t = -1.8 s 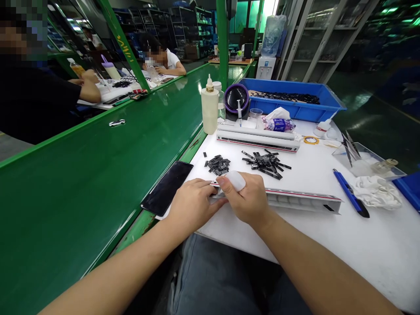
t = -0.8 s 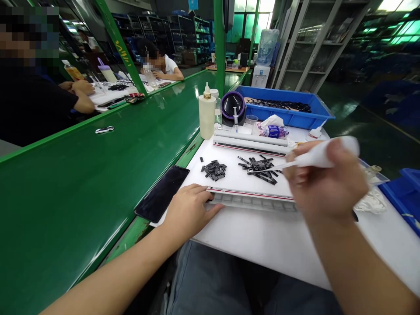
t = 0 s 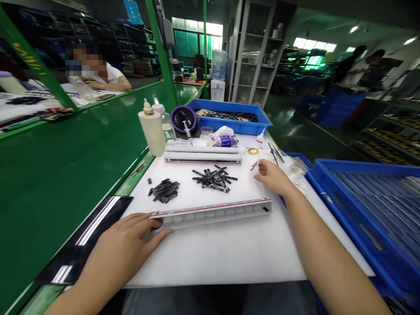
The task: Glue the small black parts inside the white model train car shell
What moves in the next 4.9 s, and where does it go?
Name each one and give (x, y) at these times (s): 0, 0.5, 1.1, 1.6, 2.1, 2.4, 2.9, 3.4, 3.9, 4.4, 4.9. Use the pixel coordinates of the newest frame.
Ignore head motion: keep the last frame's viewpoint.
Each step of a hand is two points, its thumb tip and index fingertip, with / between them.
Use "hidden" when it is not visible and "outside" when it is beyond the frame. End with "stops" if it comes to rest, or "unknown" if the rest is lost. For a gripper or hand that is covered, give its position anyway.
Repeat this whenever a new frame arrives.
white model train car shell with red stripe: (213, 214) (212, 213) (213, 214) (209, 217) (216, 222) (217, 220) (217, 215) (211, 214) (215, 215) (208, 216) (203, 210)
thin metal needle tool: hidden (299, 153) (250, 180) (152, 235) (143, 235) (145, 233) (194, 198) hidden hidden hidden hidden
left hand: (169, 230)/(161, 228) (168, 230)/(160, 226) (170, 230)/(161, 226) (170, 232)/(161, 234) (169, 231)/(161, 234) (167, 231)/(162, 234) (169, 231)/(159, 234) (167, 228)/(159, 230) (168, 228)/(160, 231) (168, 230)/(160, 229) (139, 228)/(147, 220)
right hand: (256, 177)/(253, 169) (302, 158)/(300, 148) (319, 153)/(318, 153) (175, 226)/(165, 228) (150, 237)/(140, 236) (149, 236)/(141, 235) (212, 194)/(211, 192) unknown

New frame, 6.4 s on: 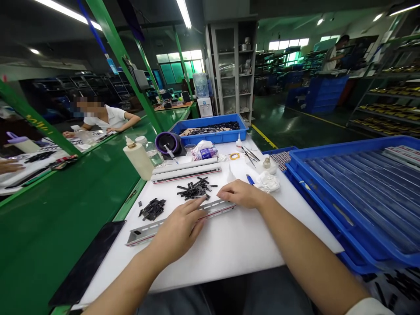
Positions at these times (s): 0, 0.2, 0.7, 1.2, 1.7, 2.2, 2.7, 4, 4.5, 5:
left hand: (203, 220)/(207, 216) (203, 220)/(209, 213) (225, 208)/(232, 207) (225, 208)/(233, 208) stops
right hand: (218, 196)/(228, 204) (218, 195)/(227, 204) (226, 177)/(231, 193) (230, 171)/(229, 184) stops

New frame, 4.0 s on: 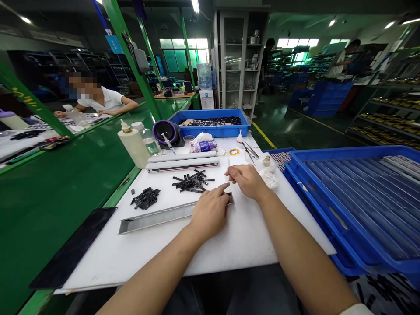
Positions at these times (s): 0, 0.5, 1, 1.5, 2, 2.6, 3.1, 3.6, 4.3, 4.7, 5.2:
left hand: (222, 206)/(230, 205) (222, 205)/(230, 205) (223, 205)/(230, 205) (223, 205)/(230, 205) (225, 206)/(232, 205) (224, 206)/(232, 206) (223, 206)/(231, 204) (223, 206)/(230, 205) (222, 208)/(230, 202) (222, 194)/(227, 190) (226, 192)/(226, 196)

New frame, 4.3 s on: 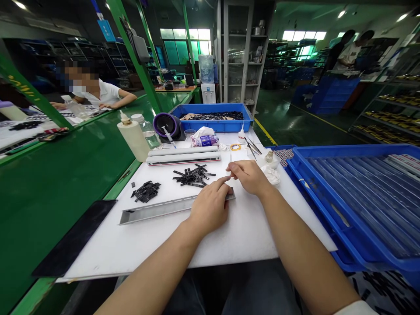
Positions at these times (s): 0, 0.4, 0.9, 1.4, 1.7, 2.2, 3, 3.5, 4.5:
white model train car shell with red stripe: (178, 207) (177, 205) (174, 200) (172, 211) (188, 206) (182, 211) (184, 211) (184, 211) (188, 213)
left hand: (223, 202)/(230, 196) (223, 189)/(228, 185) (227, 187)/(226, 191) (226, 188)/(225, 194) (225, 190)/(230, 186) (115, 222)/(127, 214) (121, 225)/(117, 235) (115, 224)/(130, 217) (119, 239)/(122, 244)
right hand: (229, 163)/(229, 177) (230, 162)/(230, 175) (232, 160)/(231, 174) (231, 160)/(229, 172) (232, 160)/(230, 172) (225, 170)/(224, 180) (225, 171)/(223, 180) (224, 173)/(226, 185) (222, 174)/(225, 186)

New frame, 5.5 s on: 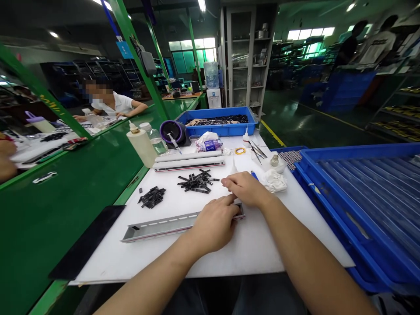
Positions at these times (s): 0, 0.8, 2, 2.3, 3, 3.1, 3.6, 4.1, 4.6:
white model train car shell with red stripe: (184, 225) (184, 225) (166, 229) (171, 221) (186, 217) (186, 218) (187, 217) (187, 220) (183, 204)
left hand: (232, 219)/(238, 221) (233, 220)/(241, 220) (108, 153)/(115, 126) (104, 144)/(129, 124) unknown
right hand: (223, 180)/(235, 193) (223, 180)/(234, 193) (187, 267)/(174, 221) (185, 261)/(185, 252) (189, 247)/(189, 236) (189, 248)/(187, 236) (189, 248)/(189, 238) (187, 248)/(188, 237) (189, 241)/(186, 233)

